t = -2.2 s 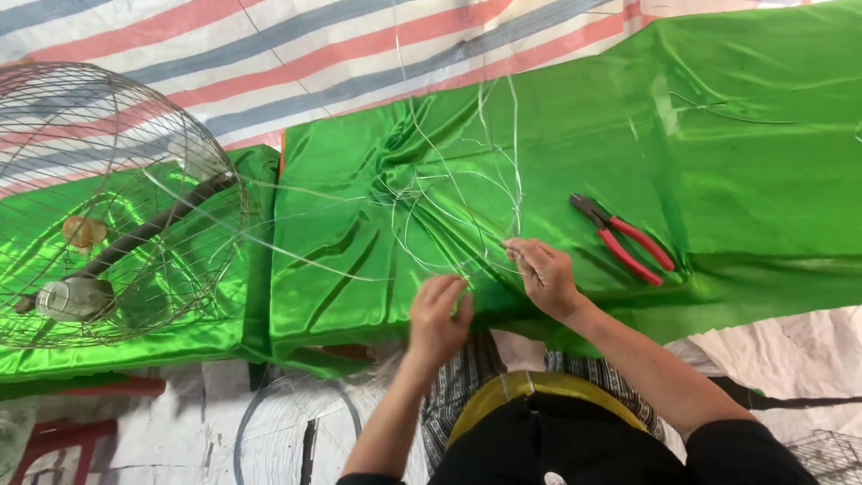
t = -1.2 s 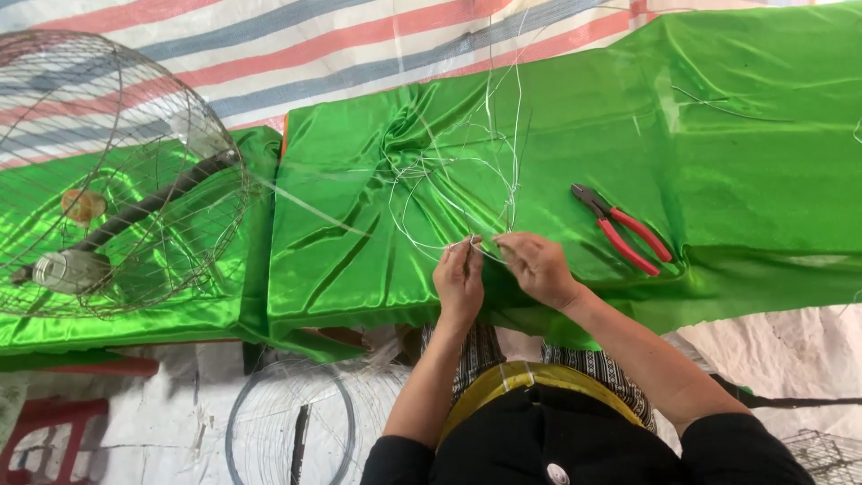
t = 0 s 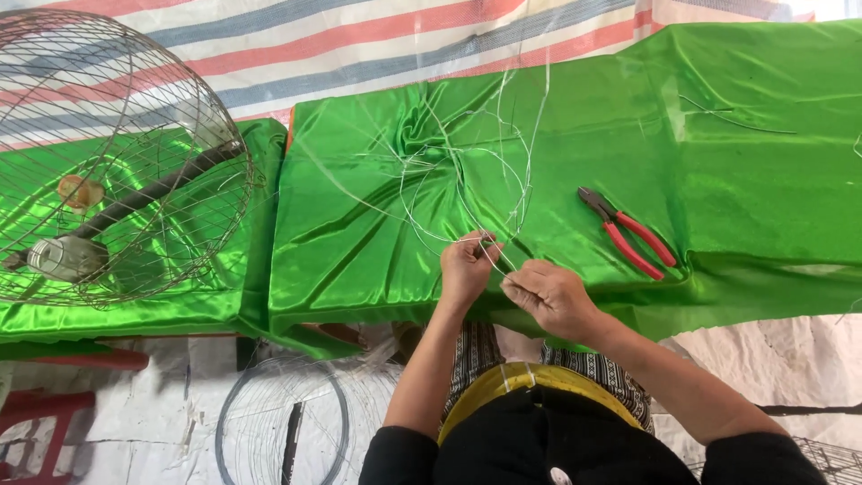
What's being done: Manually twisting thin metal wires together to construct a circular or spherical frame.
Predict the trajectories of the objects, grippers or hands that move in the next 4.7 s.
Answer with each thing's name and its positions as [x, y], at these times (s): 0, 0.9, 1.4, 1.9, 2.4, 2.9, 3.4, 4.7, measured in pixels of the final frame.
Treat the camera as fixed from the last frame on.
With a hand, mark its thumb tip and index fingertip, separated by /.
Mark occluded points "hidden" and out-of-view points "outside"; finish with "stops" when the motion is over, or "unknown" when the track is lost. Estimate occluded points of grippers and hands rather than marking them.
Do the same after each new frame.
thin silver wire frame: [466, 186] [461, 181] [463, 183] [477, 184] [477, 184] [485, 186] [470, 185] [488, 189]
left hand: [503, 247]/[497, 245] [506, 247]/[498, 241] [503, 249]/[498, 235] [505, 248]/[494, 231] [510, 266]/[506, 239] [455, 218]/[453, 192] [461, 222]/[447, 193] [504, 251]/[491, 244]
right hand: [504, 290]/[506, 289] [514, 237]/[501, 226] [510, 253]/[499, 258] [542, 275]/[548, 300] [513, 241]/[504, 232] [506, 246]/[495, 237] [497, 259]/[490, 254] [524, 257]/[510, 247]

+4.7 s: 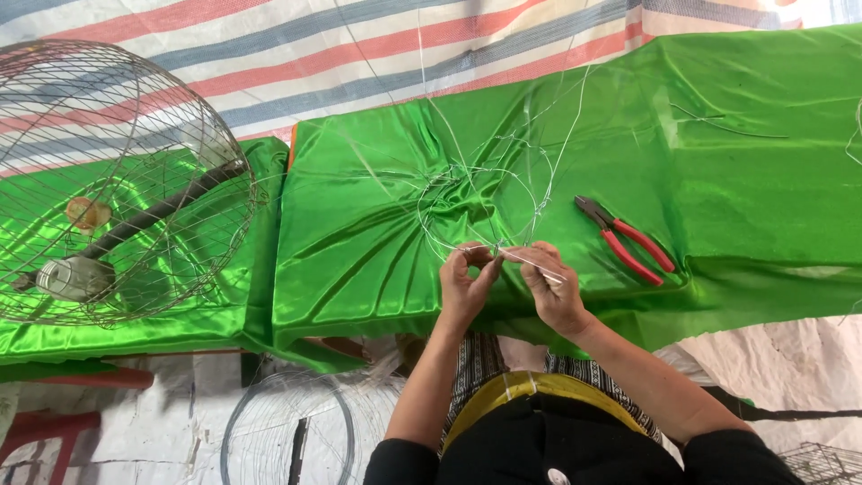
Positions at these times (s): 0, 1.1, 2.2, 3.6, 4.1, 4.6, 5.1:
left hand: [502, 259]/[488, 253] [515, 259]/[489, 250] [509, 268]/[501, 271] [502, 267]/[480, 241] [508, 261]/[473, 231] stops
right hand: [521, 265]/[507, 255] [558, 253]/[527, 253] [579, 219]/[554, 236] [577, 230]/[549, 246] [553, 247]/[529, 259] [537, 250]/[525, 258] [575, 219]/[552, 237]

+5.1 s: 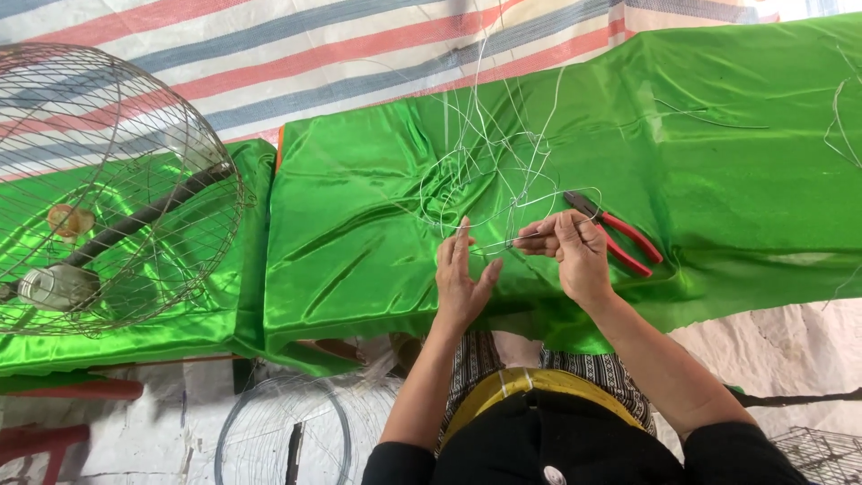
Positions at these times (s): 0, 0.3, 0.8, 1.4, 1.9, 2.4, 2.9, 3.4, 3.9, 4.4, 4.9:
left hand: [498, 261]/[464, 223] [502, 261]/[466, 220] [490, 266]/[460, 224] [486, 264]/[460, 226] [485, 266]/[462, 227] [490, 273]/[477, 235] [424, 264]/[430, 260] [385, 167]/[365, 147] [339, 136]/[308, 122] [420, 115]/[400, 96] [377, 174]/[364, 180]
right hand: [565, 213]/[544, 231] [580, 218]/[554, 230] [589, 216]/[565, 229] [597, 214]/[572, 227] [598, 212]/[572, 226] [587, 210]/[564, 220] [561, 213]/[565, 191] [556, 215]/[556, 185] [559, 218]/[559, 188] [548, 228]/[547, 199] [543, 218]/[540, 190]

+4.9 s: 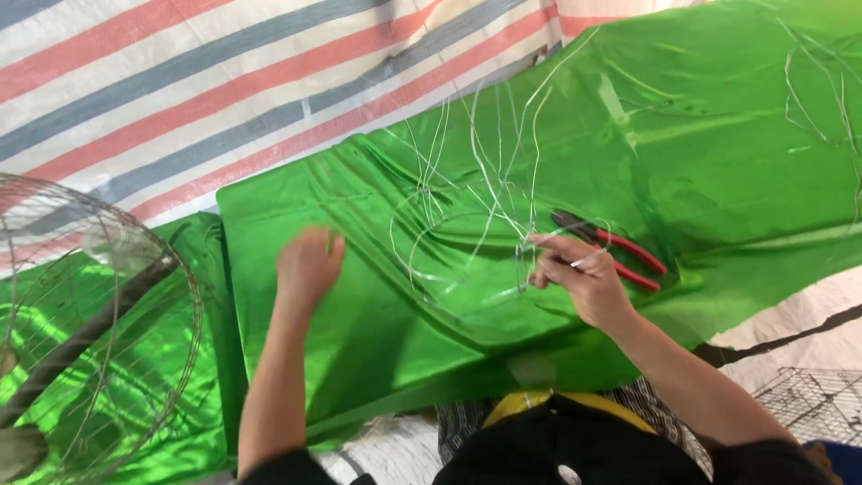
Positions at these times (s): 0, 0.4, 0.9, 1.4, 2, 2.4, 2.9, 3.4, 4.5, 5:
thin silver wire frame: [466, 242] [497, 250] [506, 267] stops
left hand: [343, 241]/[329, 249] [504, 333]/[504, 308] [530, 305]/[533, 304] [524, 312]/[525, 307] [507, 316]/[506, 302] [529, 322]/[532, 306] [533, 326]/[532, 303] [513, 327]/[519, 303] [516, 321]/[519, 311] [511, 318]/[513, 306]
right hand: [543, 270]/[533, 240] [550, 283]/[541, 263] [560, 300]/[550, 285] [593, 279]/[577, 263] [584, 281]/[561, 271] [567, 310]/[555, 315] [565, 323]/[552, 320] [601, 303]/[584, 320] [586, 335]/[559, 334] [635, 306]/[610, 321]

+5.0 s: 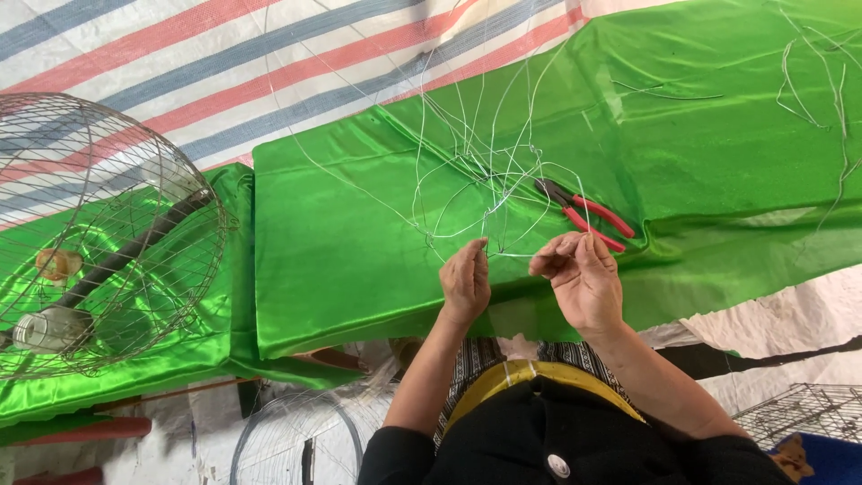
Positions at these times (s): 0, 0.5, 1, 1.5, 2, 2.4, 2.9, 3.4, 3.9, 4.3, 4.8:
left hand: [482, 254]/[486, 243] [488, 254]/[489, 250] [489, 254]/[491, 256] [494, 254]/[494, 258] [489, 258]/[492, 253] [490, 254]/[490, 251] [490, 247]/[491, 246] [483, 229]/[485, 218] [485, 218]/[486, 217] [478, 224]/[487, 228] [501, 219]/[490, 223]
right hand: [586, 240]/[562, 252] [587, 237]/[560, 255] [570, 252]/[537, 266] [500, 259]/[489, 255] [556, 222]/[538, 228] [546, 291]/[541, 319] [529, 317]/[524, 327] [520, 345]/[508, 350] [648, 367]/[643, 379] outside/[730, 372] unknown

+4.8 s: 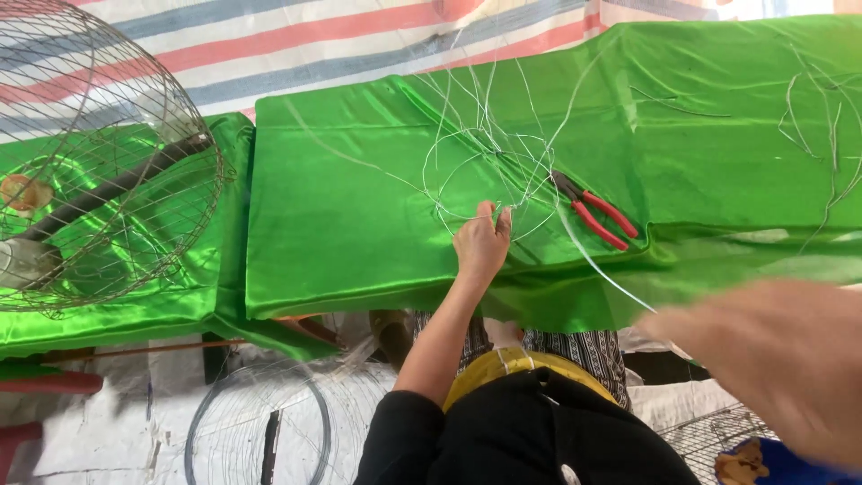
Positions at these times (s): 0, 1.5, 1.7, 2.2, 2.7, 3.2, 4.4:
thin silver wire frame: [489, 182] [494, 174] [494, 172] [498, 170] [503, 165] [512, 168] [522, 170]
left hand: [508, 209]/[496, 212] [504, 219]/[492, 215] [484, 216]/[483, 211] [467, 205]/[483, 207] [472, 203]/[482, 217] [472, 200]/[482, 213] [485, 205]/[486, 213]

